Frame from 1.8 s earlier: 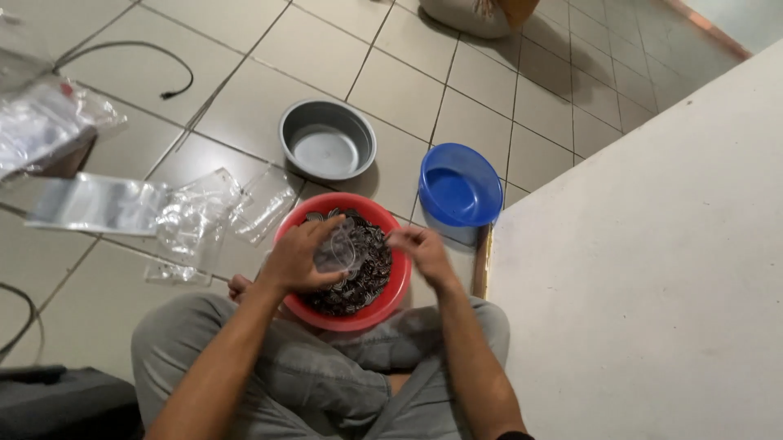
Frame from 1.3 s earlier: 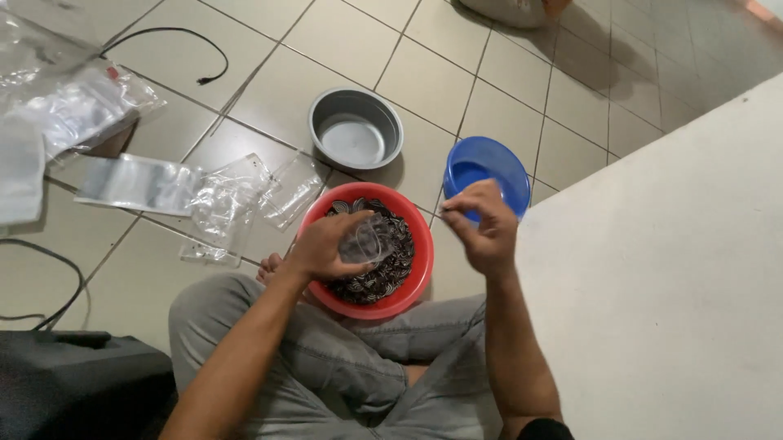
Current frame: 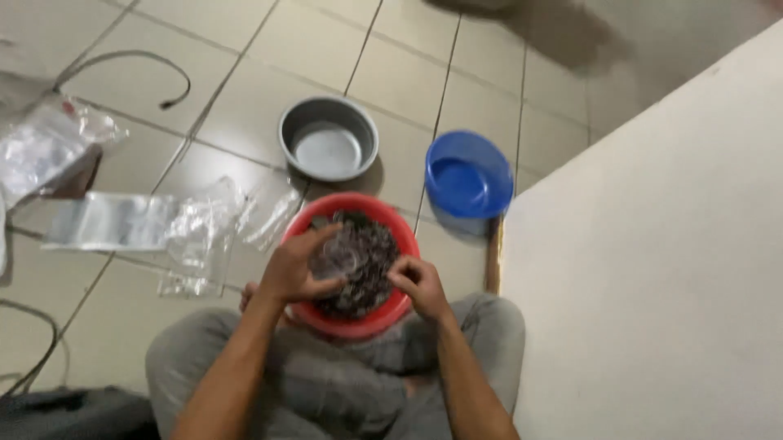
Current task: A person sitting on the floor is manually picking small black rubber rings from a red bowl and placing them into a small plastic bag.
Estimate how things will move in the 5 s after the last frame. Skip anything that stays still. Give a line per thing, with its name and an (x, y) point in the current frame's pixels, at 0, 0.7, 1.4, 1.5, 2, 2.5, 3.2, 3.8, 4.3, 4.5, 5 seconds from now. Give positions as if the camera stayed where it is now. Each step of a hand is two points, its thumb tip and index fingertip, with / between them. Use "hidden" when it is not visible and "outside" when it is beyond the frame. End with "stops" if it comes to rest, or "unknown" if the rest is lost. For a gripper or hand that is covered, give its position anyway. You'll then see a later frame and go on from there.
small black ring-patterned piece: hidden hidden hidden hidden hidden (397, 252) (387, 239) (536, 341) hidden hidden hidden
left hand: (346, 286)/(339, 227) (352, 288)/(347, 231) (354, 282)/(348, 227) (354, 282)/(348, 226) (354, 283)/(350, 226) (359, 293)/(354, 228) (351, 284)/(333, 227) (340, 276)/(323, 220) (344, 282)/(333, 223) stops
right hand: (388, 275)/(388, 275) (377, 300)/(385, 288) (381, 303)/(391, 293) (382, 302)/(391, 293) (383, 302)/(394, 295) (395, 259)/(393, 257) (379, 246)/(374, 238) (549, 345)/(520, 336) (382, 284)/(387, 278) (383, 303)/(390, 285) (379, 301)/(391, 287)

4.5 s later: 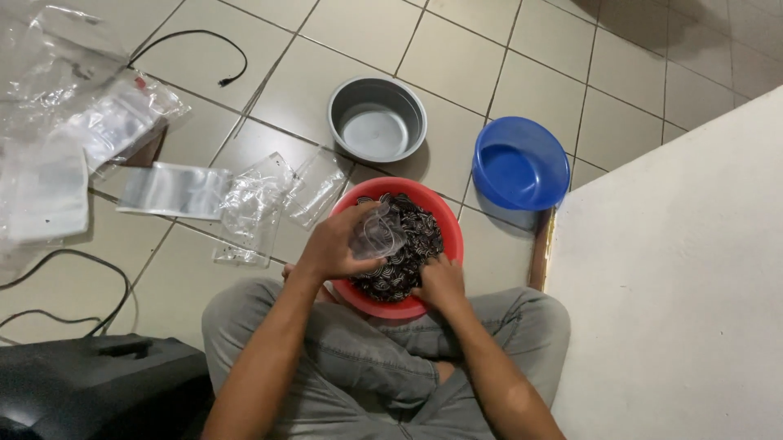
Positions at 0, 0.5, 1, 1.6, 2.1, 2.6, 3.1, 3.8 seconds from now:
small clear plastic bag: (374, 235) (376, 235) (375, 236) (380, 237) (361, 226) (348, 277) (370, 247) (378, 241)
left hand: (384, 268)/(378, 205) (388, 269)/(381, 205) (386, 268)/(380, 206) (388, 270)/(384, 208) (381, 252)/(364, 192) (348, 243)/(332, 203) (393, 279)/(372, 225) (388, 272)/(367, 228)
right hand: (417, 292)/(425, 274) (413, 289)/(426, 276) (415, 287)/(426, 278) (413, 284)/(417, 274) (398, 262)/(415, 226) (386, 268)/(399, 191) (397, 286)/(414, 245) (407, 286)/(421, 251)

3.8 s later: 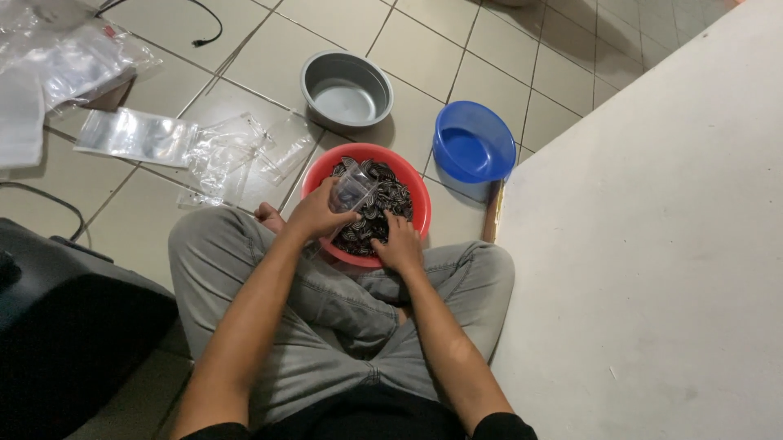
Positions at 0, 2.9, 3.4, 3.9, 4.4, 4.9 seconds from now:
small clear plastic bag: (350, 192) (341, 204) (358, 193) (327, 170) (343, 188) (340, 194)
left hand: (359, 216)/(340, 183) (350, 350)/(316, 282) (356, 226)/(368, 157) (337, 196)/(332, 152) (343, 212)/(350, 164) (341, 215)/(345, 167)
right hand: (374, 243)/(387, 212) (368, 215)/(367, 202) (355, 195)/(361, 186) (371, 228)/(373, 221) (368, 247)/(371, 248) (372, 224)/(375, 222)

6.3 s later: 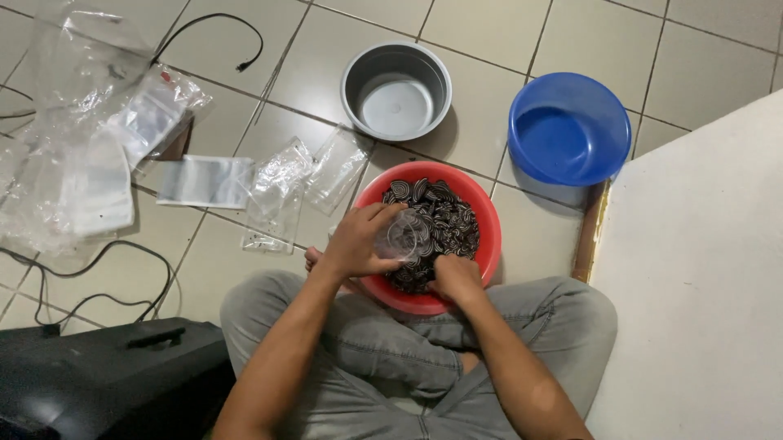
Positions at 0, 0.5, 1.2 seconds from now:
right hand: (434, 287)/(444, 277) (437, 287)/(445, 282) (440, 259)/(441, 260)

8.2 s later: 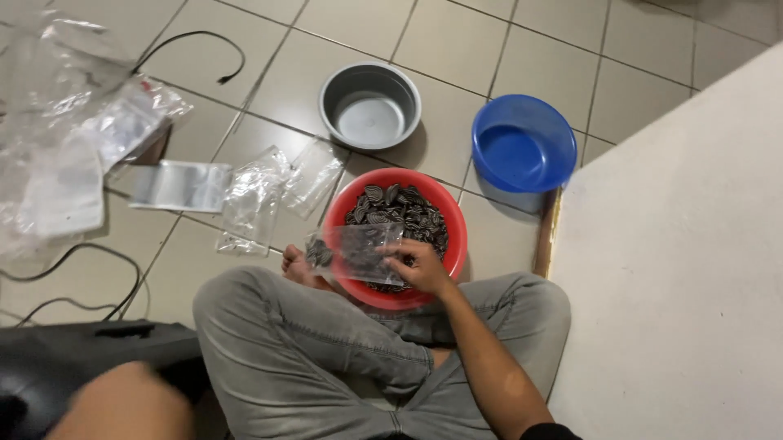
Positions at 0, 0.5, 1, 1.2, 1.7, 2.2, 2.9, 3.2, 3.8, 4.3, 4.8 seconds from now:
small clear plastic bag: (357, 252) (384, 253) (383, 250) (368, 235) (370, 236) (369, 235) (374, 243) stops
right hand: (386, 262)/(380, 252) (389, 264)/(396, 255) (400, 257)/(396, 239) (418, 242)/(421, 233) (418, 285)/(424, 277) (416, 271)/(418, 267) (413, 247)/(411, 238) (408, 265)/(407, 259) (419, 286)/(426, 279) (417, 277)/(421, 280) (404, 251)/(404, 245)

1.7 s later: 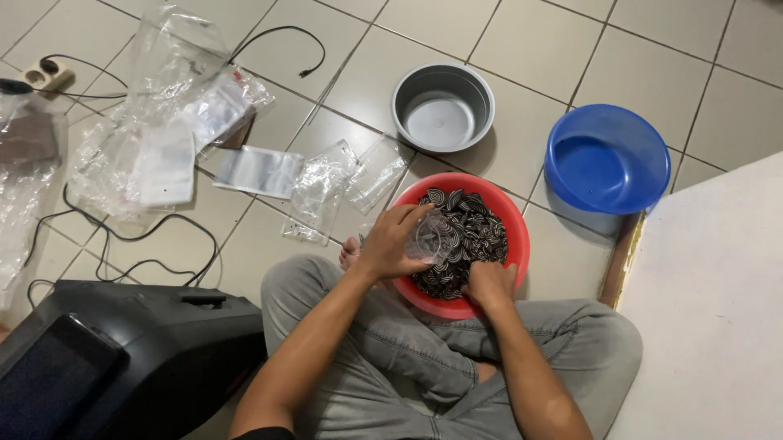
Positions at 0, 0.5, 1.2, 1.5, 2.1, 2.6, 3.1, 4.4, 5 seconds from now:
left hand: (434, 266)/(432, 206) (433, 266)/(433, 205) (433, 272)/(440, 213) (439, 266)/(439, 210) (439, 267)/(438, 213) (440, 264)/(437, 211) (433, 270)/(445, 215) (437, 268)/(438, 208) (436, 270)/(438, 210)
right hand: (470, 291)/(477, 284) (470, 278)/(473, 274) (470, 254)/(469, 244) (462, 272)/(461, 265) (471, 292)/(479, 286) (470, 284)/(474, 287) (460, 257)/(461, 251) (476, 282)/(479, 283) (469, 269)/(473, 270)

